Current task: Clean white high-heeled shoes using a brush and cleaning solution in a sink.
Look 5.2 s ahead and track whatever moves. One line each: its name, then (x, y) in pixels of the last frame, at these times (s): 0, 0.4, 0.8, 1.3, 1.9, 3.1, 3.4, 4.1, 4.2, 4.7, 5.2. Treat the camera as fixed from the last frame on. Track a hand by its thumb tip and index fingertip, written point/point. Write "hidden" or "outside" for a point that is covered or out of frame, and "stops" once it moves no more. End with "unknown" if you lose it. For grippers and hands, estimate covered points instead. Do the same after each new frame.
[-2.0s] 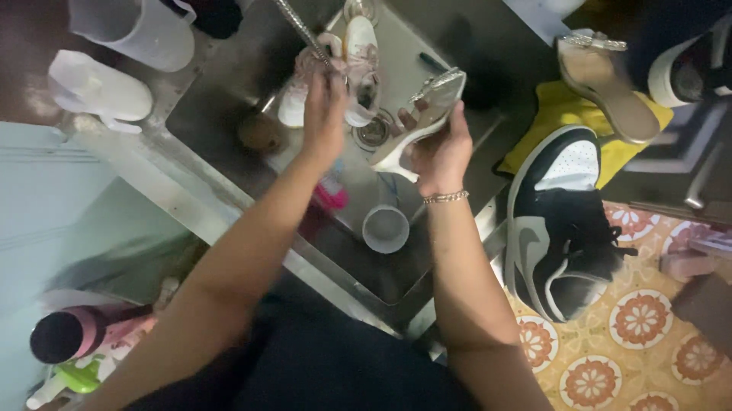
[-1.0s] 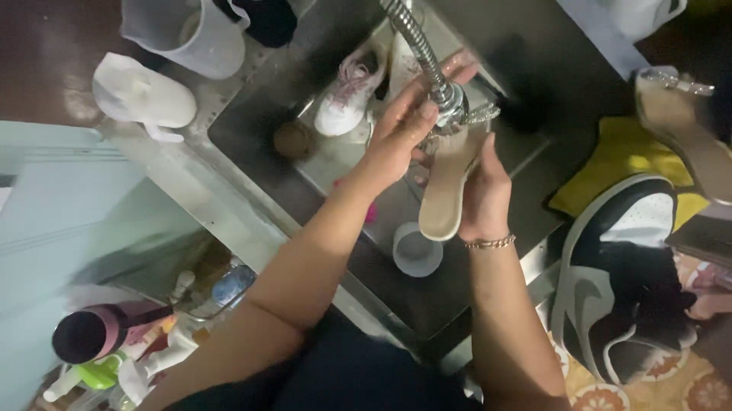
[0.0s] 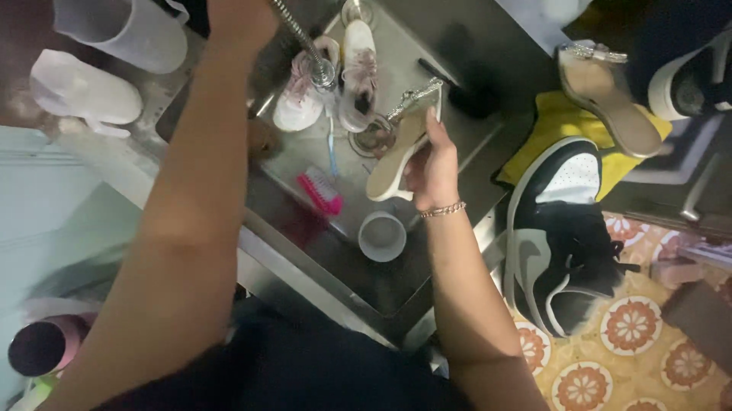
white high-heeled sandal with rhinestone bow: (405, 143) (391, 148) (383, 156) (389, 168) (383, 163) (418, 112) (422, 109) (397, 135) (398, 135) (406, 148) (412, 151)
chrome flexible faucet sprayer: (324, 75) (340, 100) (362, 95) (369, 103) (368, 97) (356, 101) (353, 105) (359, 97) (360, 97) (371, 98) (372, 100)
left hand: (290, 10)/(289, 18) (336, 100)/(346, 80) (339, 94)/(350, 66) (341, 98)/(363, 70) (342, 91)/(357, 68) (330, 93)/(352, 62) (328, 97)/(350, 81) (368, 125)/(361, 74) (370, 125)/(361, 84) (376, 120)/(370, 82) (373, 125)/(368, 78)
right hand: (432, 109)/(405, 116) (417, 116)/(390, 123) (415, 112)/(369, 117) (395, 138)/(389, 125) (401, 135)/(392, 133) (432, 114)/(437, 103) (440, 114)/(446, 100) (405, 125)/(398, 116) (404, 124)/(396, 115) (410, 131)/(398, 128) (419, 133)/(397, 146)

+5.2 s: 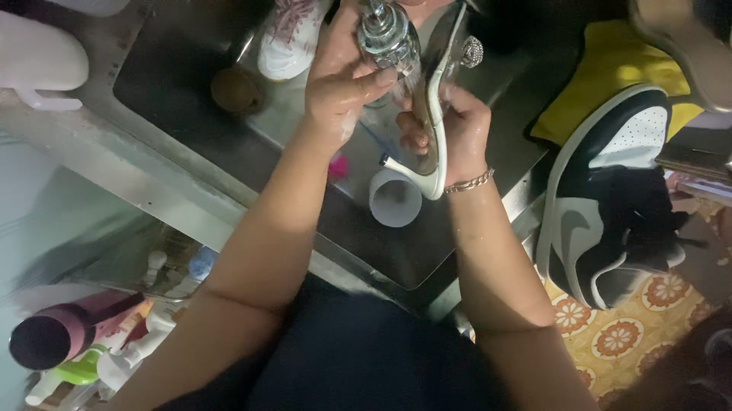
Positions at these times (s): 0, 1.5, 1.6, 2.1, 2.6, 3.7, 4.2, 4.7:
white high-heeled sandal with rhinestone bow: (436, 105) (400, 127) (398, 127) (396, 122) (388, 122) (418, 71) (410, 70) (415, 63)
chrome flexible faucet sprayer: (387, 37) (394, 42) (392, 42) (391, 42) (386, 41) (312, 13) stops
left hand: (394, 76)/(385, 6) (406, 72)/(393, 21) (404, 71)/(389, 19) (400, 70)/(388, 25) (399, 67)/(384, 29) outside outside outside
right hand: (446, 82)/(418, 99) (406, 95)/(411, 79) (413, 92)/(417, 80) (418, 87)/(407, 83) (412, 86)/(400, 88) (444, 57)/(433, 54) (436, 51)/(425, 50) (445, 44)/(430, 44)

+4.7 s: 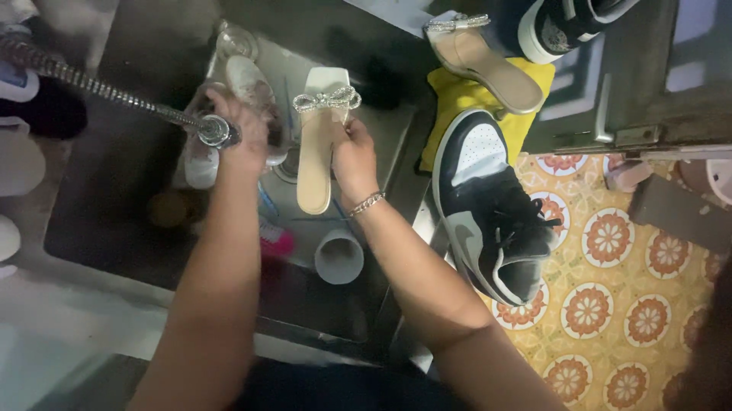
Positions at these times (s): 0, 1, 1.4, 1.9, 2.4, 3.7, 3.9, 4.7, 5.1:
white high-heeled sandal with rhinestone bow: (320, 137) (315, 122) (287, 107) (287, 119) (236, 308) (180, 304) (178, 304) (250, 271) (279, 258)
left hand: (208, 93)/(245, 97) (207, 95)/(188, 95) (122, 84)/(98, 66) (95, 109)/(91, 102) (266, 333)/(257, 277) (219, 362)/(176, 296) (215, 360)/(173, 296) (296, 233)/(280, 211) (299, 279)/(286, 249)
right hand: (335, 117)/(328, 119) (303, 133)/(313, 108) (311, 124)/(340, 72) (308, 130)/(344, 79) (272, 289)/(214, 266) (327, 220)/(332, 205) (321, 228)/(324, 204) (218, 330)/(212, 318) (279, 284)/(271, 275)

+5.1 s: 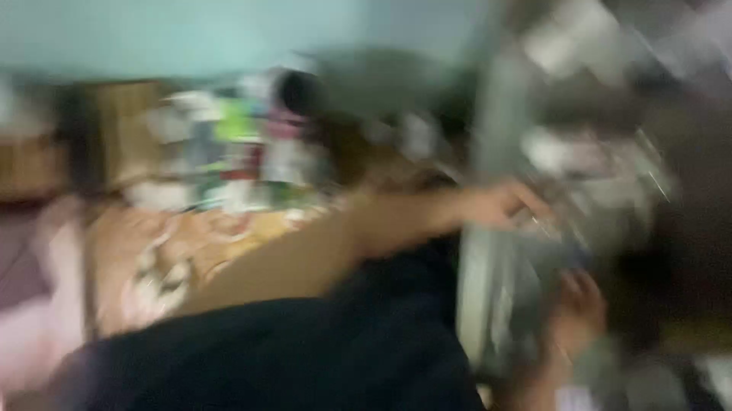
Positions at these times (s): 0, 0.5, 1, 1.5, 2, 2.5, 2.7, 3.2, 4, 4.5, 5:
white high-heeled sandal with rhinestone bow: (547, 215) (600, 206) (558, 200) (564, 204) (585, 231) (617, 392) (612, 397) (620, 410) outside outside (584, 407)
small blue-handled paintbrush: (575, 253) (594, 293) (579, 45) (607, 45) (574, 318) (517, 354) (518, 370) (501, 369) (521, 392) (524, 394) (530, 396)
left hand: (526, 235)/(553, 220) (543, 218)/(588, 192) (540, 211)/(573, 193) (539, 220)/(581, 195) (566, 212)/(595, 234) (605, 345)/(622, 378) (589, 352)/(622, 374) (596, 369)/(616, 387) (589, 385)/(601, 408) (585, 384)/outside (577, 380)/(595, 402)
right hand: (518, 217)/(518, 205) (607, 333)/(615, 334) (629, 42)/(632, 42) (659, 43)/(664, 43) (608, 354)/(618, 358) (560, 405)/(572, 410) outside outside outside outside outside

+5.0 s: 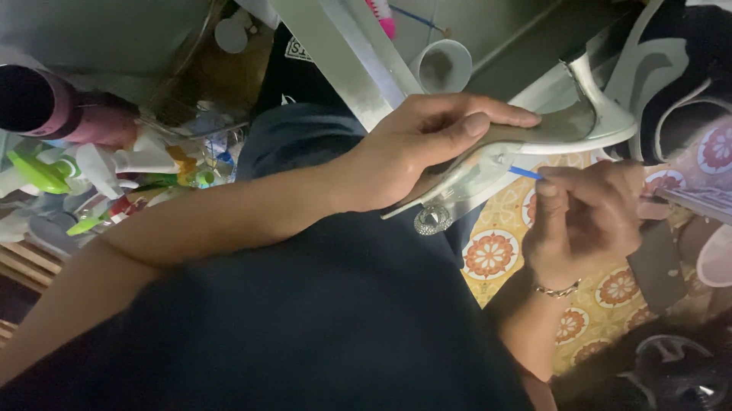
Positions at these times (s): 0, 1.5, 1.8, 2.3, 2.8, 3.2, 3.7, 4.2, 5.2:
white high-heeled sandal with rhinestone bow: (517, 146) (551, 142) (558, 156) (544, 164) (543, 163) (536, 175) stops
small blue-handled paintbrush: (526, 174) (560, 193) (554, 205) (539, 204) (545, 228) (560, 215) (574, 212) (579, 214) (562, 230)
left hand: (483, 127)/(529, 128) (484, 131)/(530, 130) (505, 152)/(553, 143) (503, 149)/(546, 147) (510, 149)/(555, 146) (507, 161)/(553, 154) (502, 162)/(546, 156) (495, 163)/(552, 155) (520, 158)/(554, 154)
right hand: (539, 169)/(548, 173) (611, 194)/(607, 182) (592, 213)/(596, 182) (568, 210)/(579, 162) (564, 250)/(556, 245) (549, 204)/(590, 169) (539, 207)/(557, 201) (538, 218)/(563, 189) (537, 225)/(559, 212)

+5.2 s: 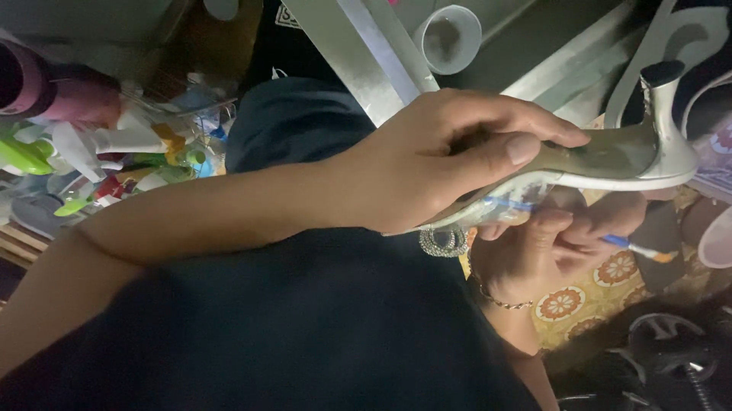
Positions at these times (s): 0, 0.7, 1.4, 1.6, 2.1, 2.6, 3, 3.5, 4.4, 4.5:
white high-heeled sandal with rhinestone bow: (555, 174) (557, 173) (550, 175) (544, 142) (536, 117) (541, 139) (537, 141) (540, 134) (532, 137) (526, 141)
small blue-handled paintbrush: (578, 227) (580, 230) (595, 244) (615, 236) (513, 182) (511, 199) (494, 206) (532, 188) (490, 209) (480, 208)
left hand: (540, 151)/(578, 144) (537, 154)/(572, 155) (528, 152)/(561, 160) (515, 130)/(561, 130) (485, 104)/(535, 96) (499, 136)/(543, 119) (505, 131)/(543, 124) (506, 123)/(558, 114) (509, 121)/(540, 113) (506, 123)/(540, 126)
right hand: (551, 221)/(575, 206) (538, 225)/(566, 215) (503, 234)/(538, 236) (589, 197)/(581, 183) (520, 183)/(517, 175) (525, 197)/(531, 199) (512, 198)/(516, 197) (551, 184)/(549, 187) (515, 200)/(515, 204) (500, 196)/(502, 199)

